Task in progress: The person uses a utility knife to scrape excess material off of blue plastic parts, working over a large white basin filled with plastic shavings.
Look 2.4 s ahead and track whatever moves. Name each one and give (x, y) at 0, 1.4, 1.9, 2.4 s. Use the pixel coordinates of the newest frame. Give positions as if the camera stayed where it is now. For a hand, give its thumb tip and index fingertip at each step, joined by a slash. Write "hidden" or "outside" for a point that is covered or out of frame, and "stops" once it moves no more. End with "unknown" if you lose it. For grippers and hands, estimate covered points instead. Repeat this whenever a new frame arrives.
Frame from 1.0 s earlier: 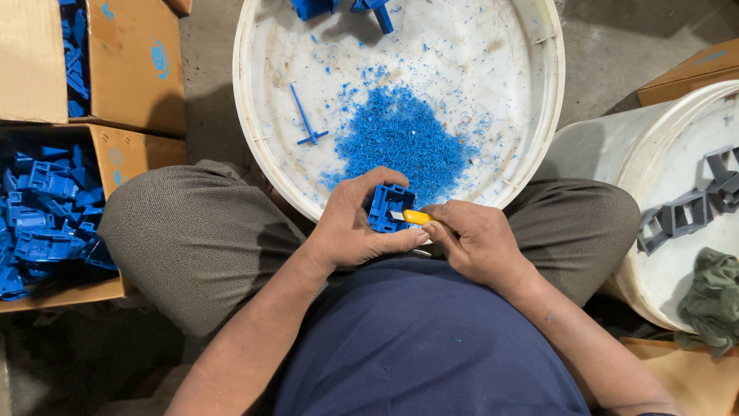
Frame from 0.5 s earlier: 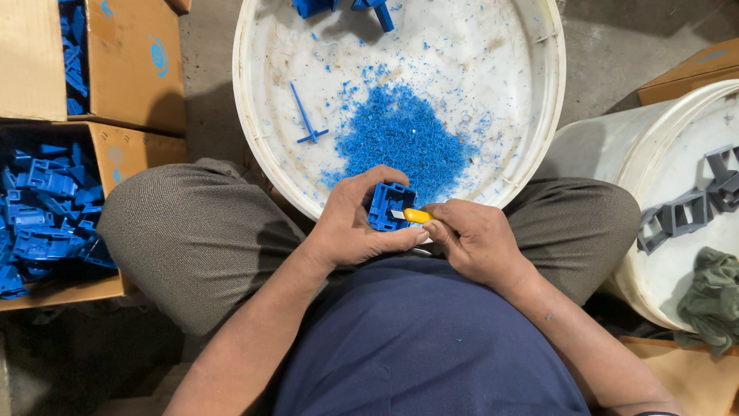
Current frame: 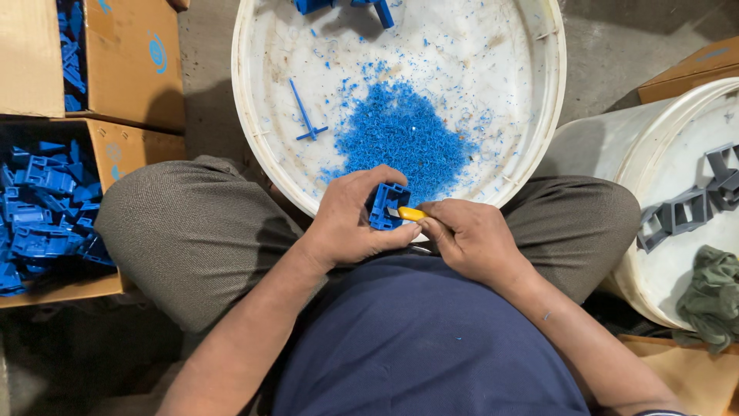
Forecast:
right hand: (422, 221)/(419, 207) (425, 214)/(430, 218) stops

